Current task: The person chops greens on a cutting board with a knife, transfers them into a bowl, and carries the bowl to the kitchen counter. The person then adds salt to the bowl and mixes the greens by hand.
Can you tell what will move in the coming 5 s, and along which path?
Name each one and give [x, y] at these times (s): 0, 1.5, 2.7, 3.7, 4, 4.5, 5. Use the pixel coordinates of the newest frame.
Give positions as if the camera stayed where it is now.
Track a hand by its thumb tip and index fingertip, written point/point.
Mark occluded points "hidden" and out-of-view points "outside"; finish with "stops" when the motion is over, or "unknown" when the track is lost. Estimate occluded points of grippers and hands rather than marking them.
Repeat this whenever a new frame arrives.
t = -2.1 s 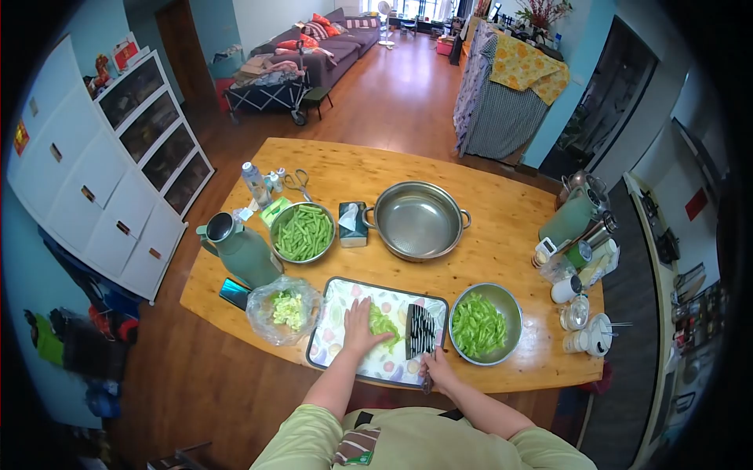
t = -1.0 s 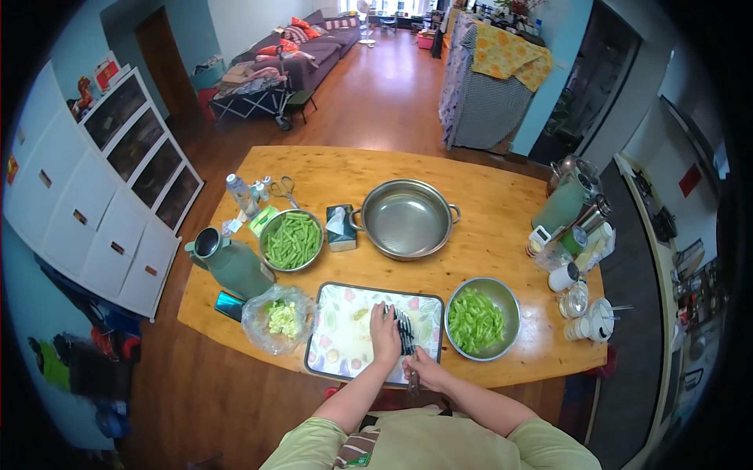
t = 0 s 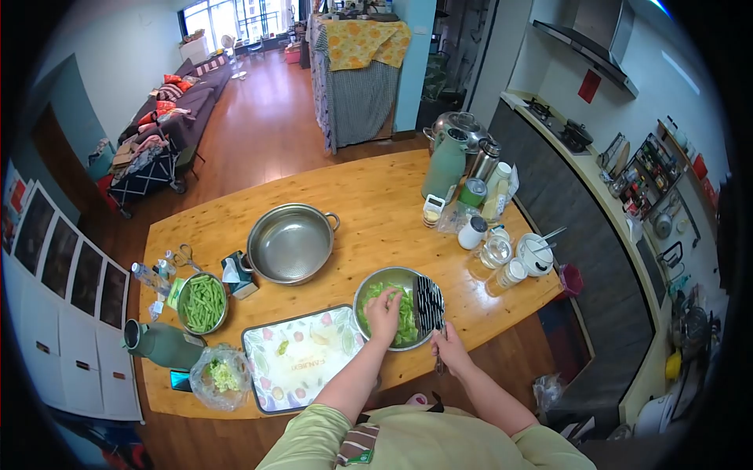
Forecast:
cleaver with striped blade: [432, 315] [337, 341] [364, 344] [354, 328] [330, 337] [331, 339] [329, 346]
small scrap of greens: [282, 347] [285, 346] [341, 327] hidden hidden hidden hidden
left hand: [398, 297]/[394, 290] [286, 352]/[275, 343] [337, 331]/[335, 321] [319, 337]/[316, 326] [299, 349]/[295, 339] [323, 345]/[321, 336] [376, 333]/[361, 329]
right hand: [434, 331]/[434, 331] [344, 353]/[345, 345] [375, 358]/[373, 355] [371, 352]/[364, 334] [341, 362]/[326, 349] [345, 367]/[333, 358] [401, 355]/[396, 352]

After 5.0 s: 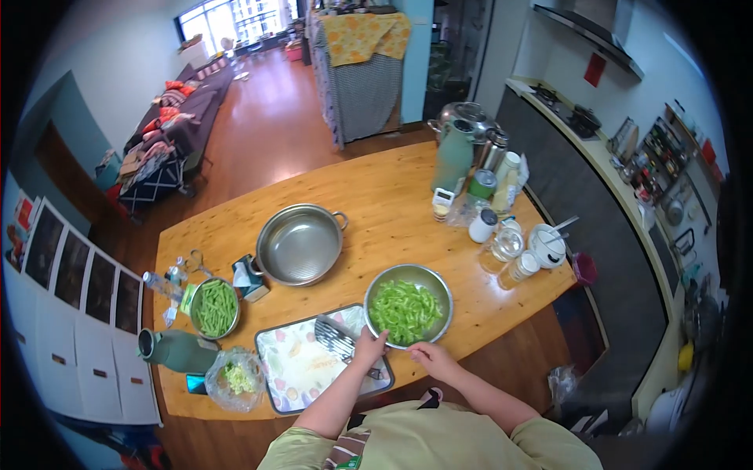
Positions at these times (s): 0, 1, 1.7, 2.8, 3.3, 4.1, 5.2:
steel bowl of sliced greens: [408, 305] [522, 331] [599, 296] [662, 261] [656, 218] [653, 176] [644, 138]
pile of sliced greens: [404, 310] [513, 337] [592, 298] [661, 262] [655, 217] [653, 175] [644, 135]
left hand: [387, 332]/[372, 327] [492, 334]/[485, 326] [580, 275]/[569, 274] [654, 243]/[647, 245] [647, 202]/[641, 204] [642, 164]/[639, 170] [632, 119]/[633, 127]
right hand: [412, 354]/[408, 351] [542, 343]/[546, 327] [609, 325]/[613, 314] [669, 282]/[669, 278] [663, 237]/[664, 235] [664, 190]/[663, 191] [675, 107]/[679, 107]

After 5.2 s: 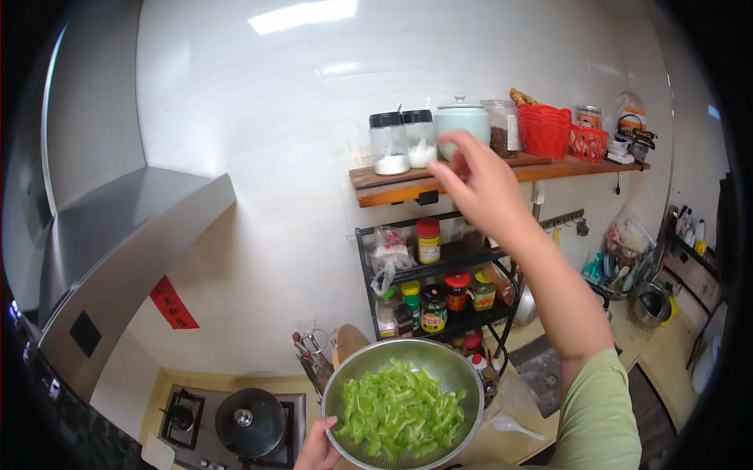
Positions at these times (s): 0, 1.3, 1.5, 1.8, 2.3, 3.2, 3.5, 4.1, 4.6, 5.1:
steel bowl of sliced greens: [402, 405] [430, 450] [448, 465] outside [460, 451] [476, 451] stops
pile of sliced greens: [399, 410] [428, 454] [449, 469] outside [457, 457] [478, 456] stops
clear salt jar with black rim: [389, 143] [494, 416] [497, 440] [503, 457] [497, 450] [483, 451] [480, 450] [474, 451] [457, 450] [441, 449]
small white plastic spoon: [397, 123] [508, 411] [507, 437] [511, 455] [503, 449] [498, 447] [501, 450] [489, 451] [494, 442] [499, 441]
left hand: [325, 417]/[344, 405] outside/[392, 461] outside outside [442, 469]/[429, 464] [487, 462]/[483, 443] [480, 463]/[479, 442] [471, 464]/[473, 442] [464, 460]/[454, 442] [455, 458]/[439, 441]
right hand: [434, 168]/[443, 144] [507, 434]/[516, 414] [508, 455]/[513, 442] [514, 469]/[518, 457] [504, 463]/[511, 452] [502, 449]/[506, 439] [509, 454]/[510, 450] [501, 445]/[500, 447] [521, 433]/[521, 436] [525, 431]/[526, 432]

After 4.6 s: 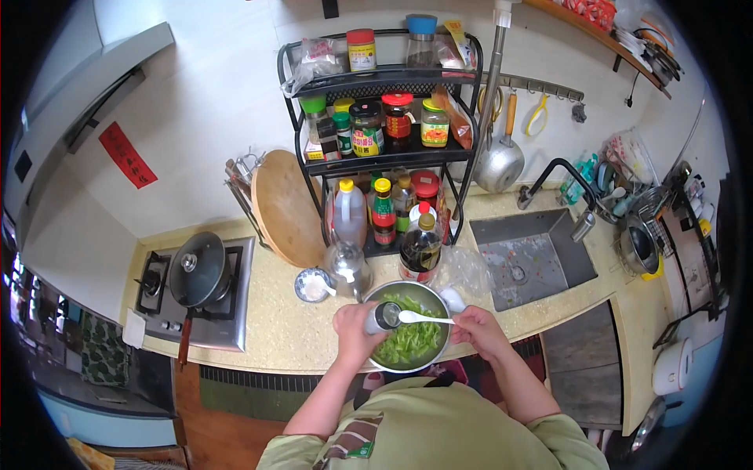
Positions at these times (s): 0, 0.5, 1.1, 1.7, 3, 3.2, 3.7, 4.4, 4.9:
clear salt jar with black rim: [381, 318] [363, 311] [358, 313] [349, 314] [345, 315] [341, 318] [340, 321] [348, 322] [353, 322]
small white plastic spoon: [421, 318] [426, 319] [436, 317] [412, 305] [403, 311] [399, 311] [403, 329] [409, 320] [424, 299]
left hand: [386, 333]/[374, 304] [374, 327]/[356, 297] [371, 328]/[350, 301] [365, 329]/[341, 303] [362, 330]/[336, 305] [358, 333]/[332, 310] [356, 335]/[331, 311] [364, 336]/[338, 311] [368, 337]/[345, 312]
right hand: [456, 317]/[457, 322] [461, 316]/[463, 318] [469, 314]/[472, 317] [443, 301]/[446, 304] [435, 305]/[439, 309] [427, 308]/[431, 310] [429, 320]/[432, 322] [437, 315]/[439, 317] [451, 299]/[453, 301]

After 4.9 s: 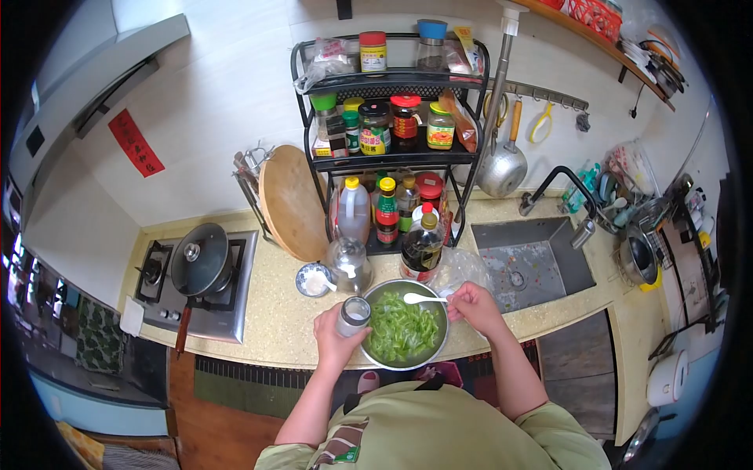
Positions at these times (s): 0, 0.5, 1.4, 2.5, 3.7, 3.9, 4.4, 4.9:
clear salt jar with black rim: [353, 316] [351, 317] [349, 324] [331, 319] stops
small white plastic spoon: [424, 298] [430, 293] [363, 323] [331, 317] stops
left hand: [367, 332]/[345, 306] [365, 332]/[343, 306] [363, 339]/[345, 312] [332, 343]/[312, 326] [404, 351]/[380, 316] [403, 342]/[385, 314] [394, 343]/[381, 318] [393, 335]/[396, 319]
right hand: [449, 298]/[452, 300] [452, 321]/[457, 319] [364, 329]/[365, 320] [411, 335]/[418, 310] [413, 354]/[406, 315] [407, 343]/[401, 314] [416, 354]/[416, 310] [411, 346]/[398, 319]

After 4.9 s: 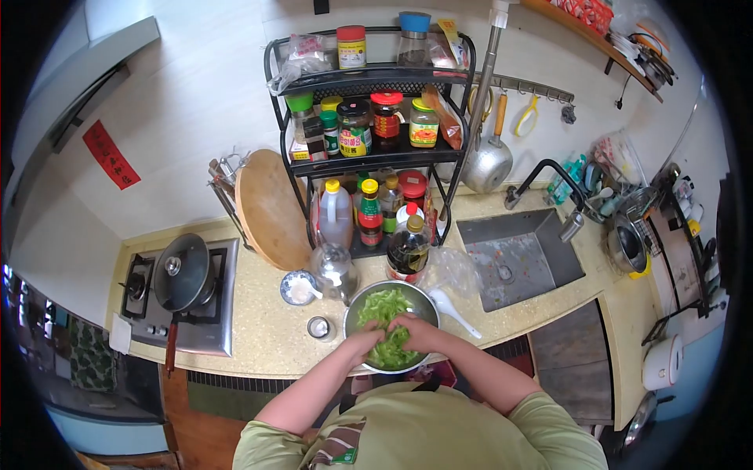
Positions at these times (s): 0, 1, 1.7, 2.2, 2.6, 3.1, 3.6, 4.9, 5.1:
left hand: [384, 341]/[386, 323] [381, 337]/[375, 319] [377, 330]/[384, 322] [375, 310]/[377, 297] [379, 324]/[380, 314] [387, 306]/[387, 308] [393, 362]/[382, 314] [388, 327]/[383, 318] [381, 334]/[374, 315]
right hand: [402, 350]/[388, 323] [403, 350]/[394, 315] [403, 336]/[397, 314] [387, 297]/[383, 296] [414, 330]/[408, 319] [397, 331]/[399, 303] [405, 363]/[393, 317] [398, 343]/[392, 308] [406, 344]/[400, 304]

